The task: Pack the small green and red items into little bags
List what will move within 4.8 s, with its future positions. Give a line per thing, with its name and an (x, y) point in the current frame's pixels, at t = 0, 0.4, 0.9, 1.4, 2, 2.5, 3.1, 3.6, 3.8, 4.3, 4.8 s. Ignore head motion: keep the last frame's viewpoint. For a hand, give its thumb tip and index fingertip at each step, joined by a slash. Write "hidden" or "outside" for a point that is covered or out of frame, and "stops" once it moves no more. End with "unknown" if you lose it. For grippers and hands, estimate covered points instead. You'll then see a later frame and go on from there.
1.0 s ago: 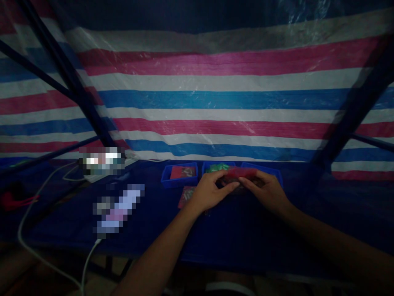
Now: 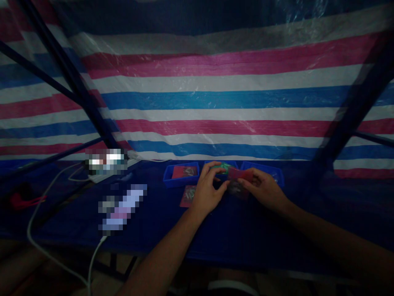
small bag with red card: (239, 180) (229, 182) (230, 185) (231, 173) (185, 166) (186, 171) stops
small bag with red card: (190, 196) (190, 196) (190, 196) (190, 196) (190, 196) (190, 196) (190, 196) (190, 196) (190, 196) (205, 199) (214, 193)
left hand: (229, 182)/(228, 172) (231, 186)/(231, 186) (232, 195)/(232, 193) (227, 180)/(220, 168) (176, 166)/(177, 161) (181, 172)/(179, 171) (201, 182)/(194, 172) (198, 178)/(195, 171) (213, 196)/(211, 190) (208, 189)/(213, 185) (224, 203)/(239, 196)
right hand: (240, 182)/(241, 180) (240, 182)/(238, 181) (237, 190)/(234, 172) (242, 177)/(245, 173) (238, 183)/(237, 172) (237, 184)/(236, 173) (235, 186)/(234, 177) (233, 198)/(228, 189) (233, 197)/(229, 189) (233, 198)/(228, 189) (233, 206)/(225, 183)

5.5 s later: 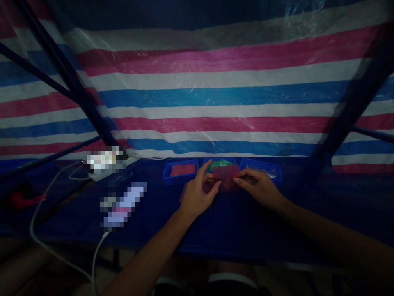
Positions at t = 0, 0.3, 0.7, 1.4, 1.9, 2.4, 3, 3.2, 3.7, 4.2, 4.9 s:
small bag with red card: (226, 178) (224, 182) (225, 182) (226, 183) (222, 186) (225, 180) (231, 177) (232, 181) (224, 184) (223, 184) (216, 177)
left hand: (219, 184)/(213, 161) (219, 184)/(217, 164) (220, 188)/(221, 169) (233, 201)/(230, 184) (227, 195)/(225, 171) (224, 192)/(223, 171) (219, 183)/(218, 169) (230, 196)/(230, 175) (232, 198)/(230, 185) (220, 198)/(226, 191) (215, 179)/(217, 176)
right hand: (235, 181)/(234, 180) (234, 183)/(233, 180) (233, 185)/(232, 183) (233, 187)/(231, 184) (232, 186)/(234, 167) (237, 179)/(237, 175) (241, 172)/(243, 172) (238, 178)/(239, 176) (234, 185)/(231, 183) (234, 182)/(229, 171) (236, 178)/(233, 172)

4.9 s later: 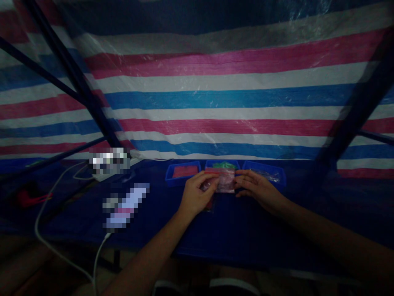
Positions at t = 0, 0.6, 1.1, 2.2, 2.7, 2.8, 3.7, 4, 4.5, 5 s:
small bag with red card: (220, 180) (189, 169) stops
small bag with red card: (189, 194) (189, 194) (189, 194) hidden (238, 179) (239, 177) (234, 182) (234, 182) (237, 175) (236, 178)
left hand: (218, 181)/(220, 178) (184, 170)/(185, 167) (199, 176)/(196, 170) (210, 184)/(214, 180) (237, 178)/(239, 167) (235, 180)/(235, 166) (232, 191)/(232, 176) (232, 193)/(233, 178) (227, 177)/(221, 166) (223, 179)/(225, 178)
right hand: (239, 181)/(236, 174) (237, 184)/(234, 177) (236, 186)/(233, 179) (235, 186)/(232, 179) (238, 184)/(236, 183) (240, 181)/(238, 179) (240, 182)/(238, 181) (238, 184)/(238, 183) (241, 178)/(241, 174) (245, 180)/(242, 180)

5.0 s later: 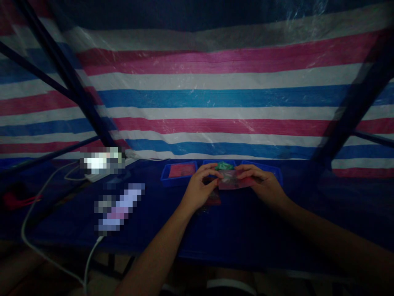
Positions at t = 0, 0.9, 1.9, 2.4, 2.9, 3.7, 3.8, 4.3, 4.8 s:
small bag with red card: (233, 178) (186, 162) (187, 169) (181, 170) stops
small bag with red card: (211, 198) (211, 198) (205, 194) (224, 185) (225, 187) (226, 186) (227, 183) (227, 183) (225, 189)
left hand: (221, 180)/(222, 178) (182, 162)/(177, 155) (189, 172)/(191, 169) (216, 188)/(217, 173) (224, 190)/(223, 171) (233, 204)/(231, 186) (227, 194)/(230, 186) (224, 192)/(225, 193) (231, 200)/(228, 189)
right hand: (242, 180)/(239, 181) (240, 178)/(234, 177) (228, 206)/(215, 199) (237, 184)/(236, 183) (234, 187)/(233, 185) (233, 190)/(231, 188) (234, 189)/(232, 187) (233, 189)/(234, 173) (234, 186)/(233, 186)

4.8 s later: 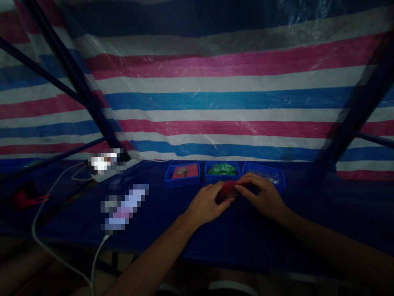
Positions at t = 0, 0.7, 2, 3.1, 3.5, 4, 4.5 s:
small bag with red card: (229, 190) (229, 180) (231, 195) (186, 165) (189, 169) stops
left hand: (234, 201)/(231, 190) (222, 184)/(215, 168) (232, 196)/(230, 199) (187, 166)/(187, 163) (188, 168)/(188, 165) (203, 187)/(198, 168) (205, 187)/(206, 177)
right hand: (238, 188)/(236, 188) (242, 180)/(243, 180) (237, 189)/(231, 176) (236, 187)/(234, 180) (236, 188)/(233, 181) (233, 195)/(229, 186) (233, 196)/(229, 188)

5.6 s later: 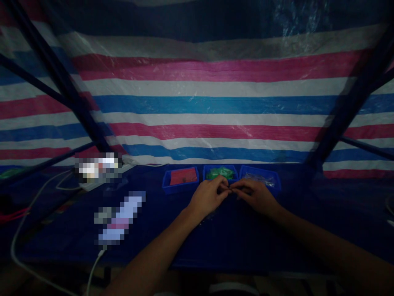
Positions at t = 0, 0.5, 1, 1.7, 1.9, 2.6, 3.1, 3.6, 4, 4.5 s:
small clear bag of parts: (229, 189) (225, 184) (228, 184) (228, 185) (227, 183) (227, 186) (225, 186) (252, 176) (258, 183) (258, 183)
small clear bag of parts: (209, 216) (209, 216) (209, 216) (209, 216) (209, 216) (209, 216) (209, 216) (209, 216) (209, 216) (225, 201)
left hand: (230, 193)/(230, 188) (225, 186)/(225, 175) (226, 188)/(227, 178) (228, 189)/(228, 178) (228, 188)/(226, 175) (226, 182)/(231, 180) (229, 190)/(225, 178) (223, 180)/(223, 175) (218, 176)/(221, 174) (219, 178)/(222, 176)
right hand: (235, 192)/(230, 189) (229, 187)/(229, 180) (230, 188)/(231, 178) (231, 187)/(231, 180) (232, 186)/(232, 178) (230, 190)/(229, 187) (231, 188)/(229, 182) (253, 169)/(252, 169) (219, 234)/(206, 216) (232, 204)/(224, 201)

